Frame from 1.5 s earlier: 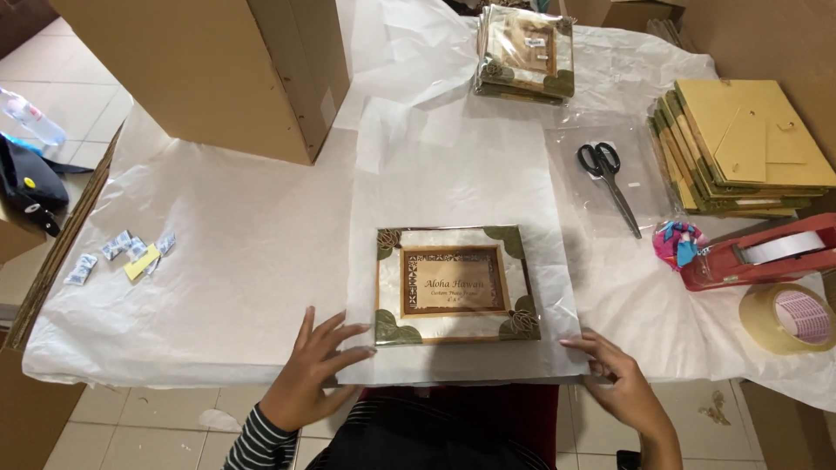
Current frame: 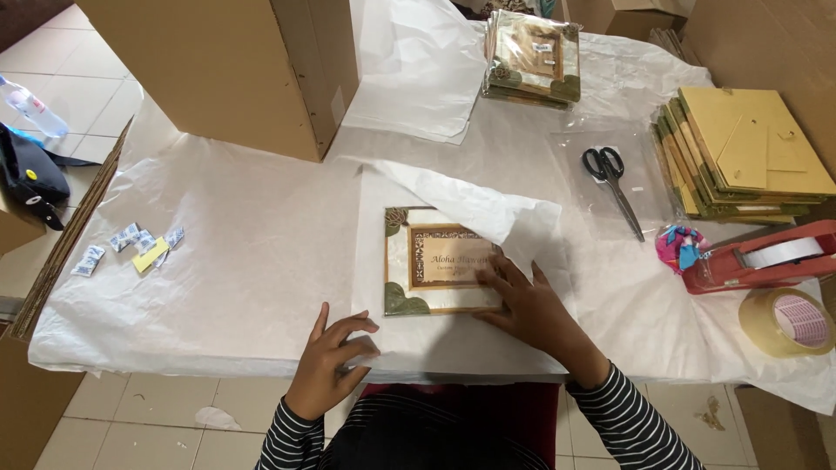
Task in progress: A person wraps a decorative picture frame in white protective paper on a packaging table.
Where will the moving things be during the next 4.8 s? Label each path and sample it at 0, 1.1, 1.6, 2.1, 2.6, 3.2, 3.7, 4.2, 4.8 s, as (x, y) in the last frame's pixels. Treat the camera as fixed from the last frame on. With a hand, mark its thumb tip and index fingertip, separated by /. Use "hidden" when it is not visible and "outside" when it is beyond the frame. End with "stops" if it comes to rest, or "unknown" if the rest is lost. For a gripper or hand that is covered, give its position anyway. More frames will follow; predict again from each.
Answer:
white wrapping paper sheet: (457, 255) (463, 229) (468, 215) (465, 216) (465, 217) (468, 235) (462, 240) (449, 229) (442, 225)
left hand: (371, 360)/(376, 359) (380, 311)/(381, 306) (371, 256)/(372, 269) (377, 259)/(369, 260) (369, 265)/(363, 262) (348, 307)/(363, 313) (548, 222)/(545, 196) (538, 154)/(550, 128) (519, 144)/(518, 135)
right hand: (477, 314)/(482, 269) (543, 318)/(542, 307) (566, 259)/(577, 251) (550, 264)/(562, 254) (559, 271)/(582, 262) (595, 322)/(590, 312) (552, 333)/(561, 338) (550, 349)/(548, 327) (541, 348)/(534, 339)

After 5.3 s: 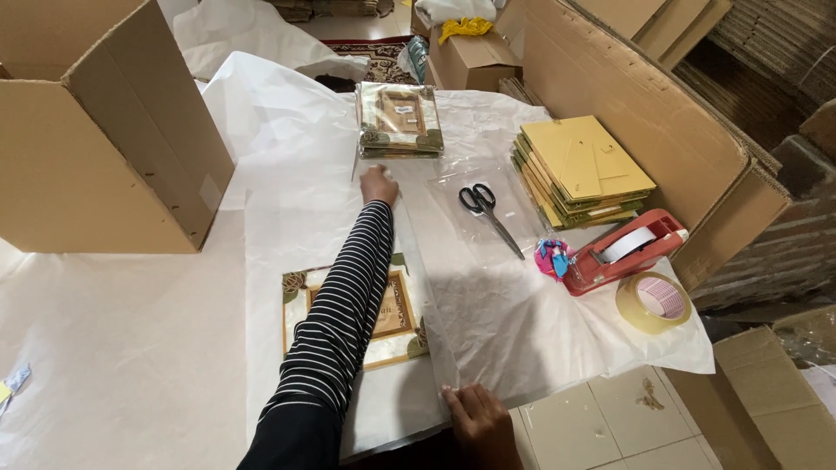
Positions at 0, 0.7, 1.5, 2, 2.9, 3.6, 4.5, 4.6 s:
left hand: (387, 184)/(386, 169) (398, 180)/(392, 171) (378, 155)/(374, 142) (380, 168)/(376, 147) (448, 323)/(440, 275) (434, 347)/(422, 276) (423, 358)/(417, 292) (401, 365)/(397, 303)
right hand: (454, 395)/(445, 389) (456, 395)/(446, 391) (450, 394)/(445, 392) (434, 396)/(434, 397) (447, 414)/(445, 415) (420, 334)/(422, 299) (400, 353)/(412, 301) (403, 355)/(415, 303)

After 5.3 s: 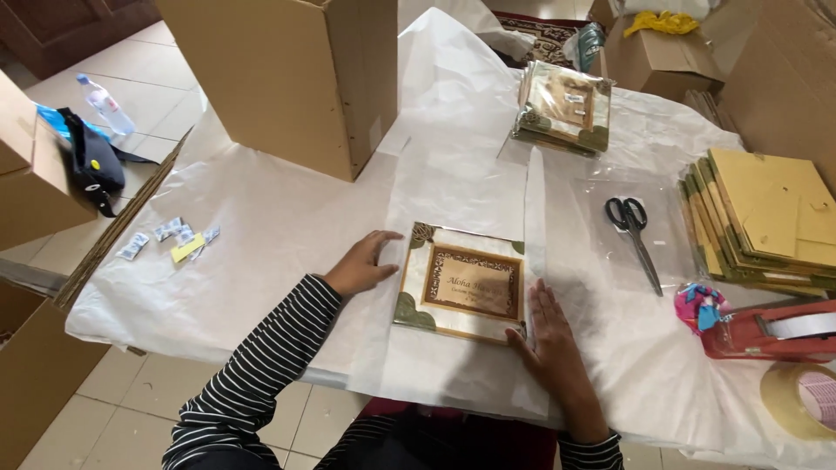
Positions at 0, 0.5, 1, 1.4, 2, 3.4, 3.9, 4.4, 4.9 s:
white wrapping paper sheet: (460, 258) (467, 262) (469, 263) (467, 262) (473, 260) (476, 264) (477, 263) (478, 262) (478, 251)
left hand: (397, 267)/(401, 236) (412, 262)/(417, 227) (447, 264)/(429, 221) (469, 211)/(438, 185) (447, 176)/(434, 163) (384, 346)/(400, 337) (384, 356)/(408, 338) (389, 348)/(409, 341) (404, 307)/(410, 303)
right hand: (505, 332)/(530, 287) (505, 331)/(529, 285) (504, 331)/(529, 286) (503, 332)/(528, 285) (504, 330)/(530, 286) (545, 394)/(536, 374) (539, 376)/(524, 359) (547, 363)/(533, 350) (550, 337)/(541, 340)

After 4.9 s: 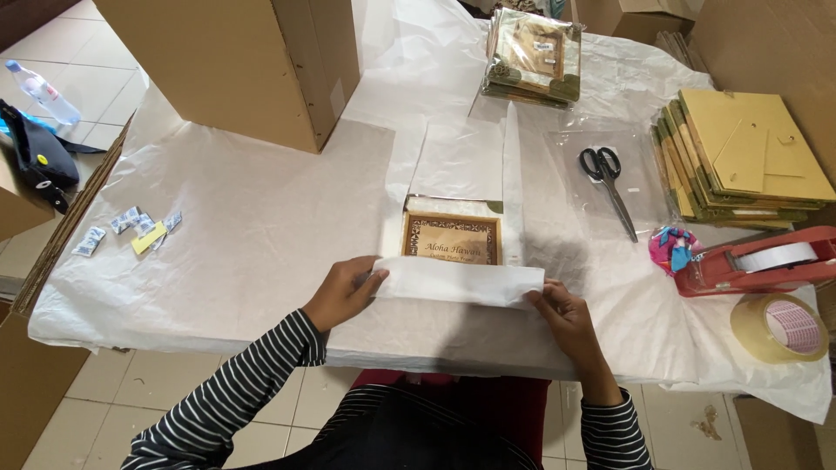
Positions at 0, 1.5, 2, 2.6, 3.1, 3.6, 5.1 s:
left hand: (384, 277)/(390, 272) (388, 250)/(383, 258) (387, 248)/(383, 255) (388, 250)/(383, 256) (393, 252)/(387, 250) (396, 245)/(398, 242) (391, 241)/(383, 246)
right hand: (531, 292)/(523, 296) (520, 273)/(522, 254) (523, 268)/(523, 268) (523, 259)/(522, 250) (520, 257)/(520, 247) (518, 252)/(512, 227) (519, 250)/(512, 250)

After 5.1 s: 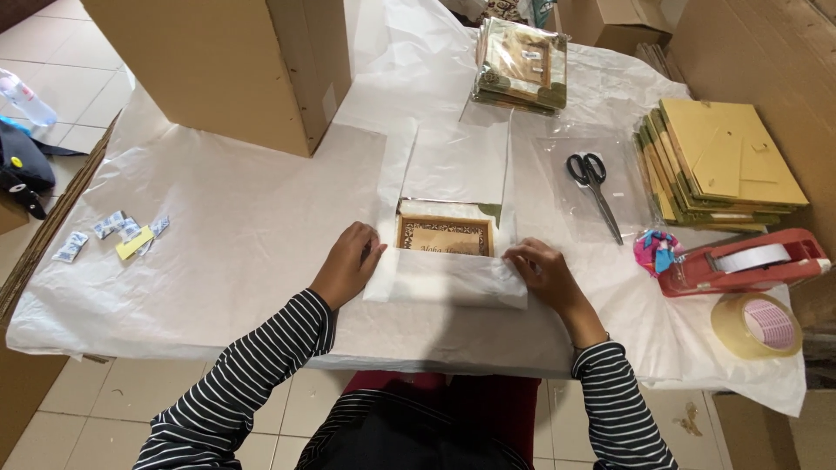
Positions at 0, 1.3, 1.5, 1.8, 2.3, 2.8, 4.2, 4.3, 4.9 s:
left hand: (383, 245)/(375, 250) (429, 302)/(406, 265) (429, 302)/(406, 264) (429, 302)/(405, 264) (399, 301)/(367, 267) (382, 331)/(385, 322) (367, 328)/(378, 327) (371, 318)/(380, 317) (384, 274)/(384, 280)
right hand: (508, 254)/(502, 253) (513, 284)/(521, 288) (515, 279)/(515, 287) (514, 283)/(509, 281) (513, 304)/(514, 301) (516, 320)/(508, 315) (518, 316)/(507, 318) (521, 310)/(510, 311) (518, 283)/(512, 288)

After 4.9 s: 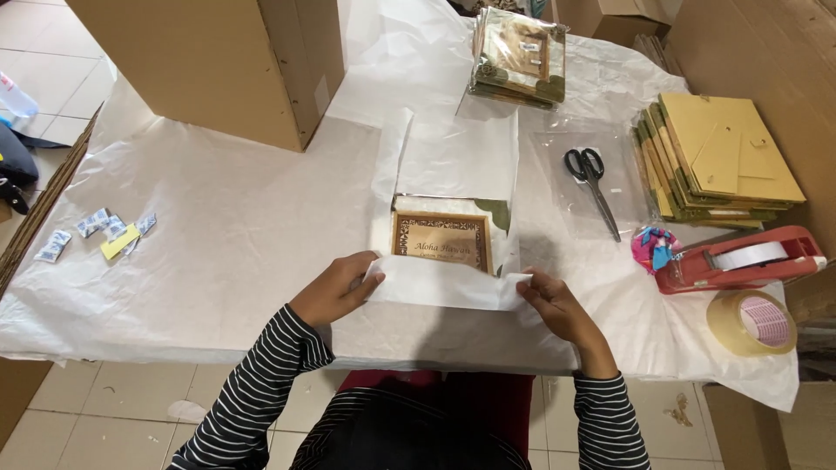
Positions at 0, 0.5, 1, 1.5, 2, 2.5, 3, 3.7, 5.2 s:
left hand: (381, 274)/(381, 279) (387, 273)/(390, 273) (388, 265)/(390, 261) (384, 259)/(382, 255) (387, 251)/(380, 251) (381, 249)/(380, 230) (382, 246)/(393, 221) (374, 252)/(393, 259) (416, 268)/(390, 196)
right hand: (517, 282)/(511, 286) (509, 284)/(499, 287) (506, 270)/(500, 276) (505, 264)/(506, 269) (504, 256)/(510, 260) (501, 260)/(507, 257) (497, 257)/(493, 232) (497, 256)/(490, 241) (487, 275)/(496, 205)

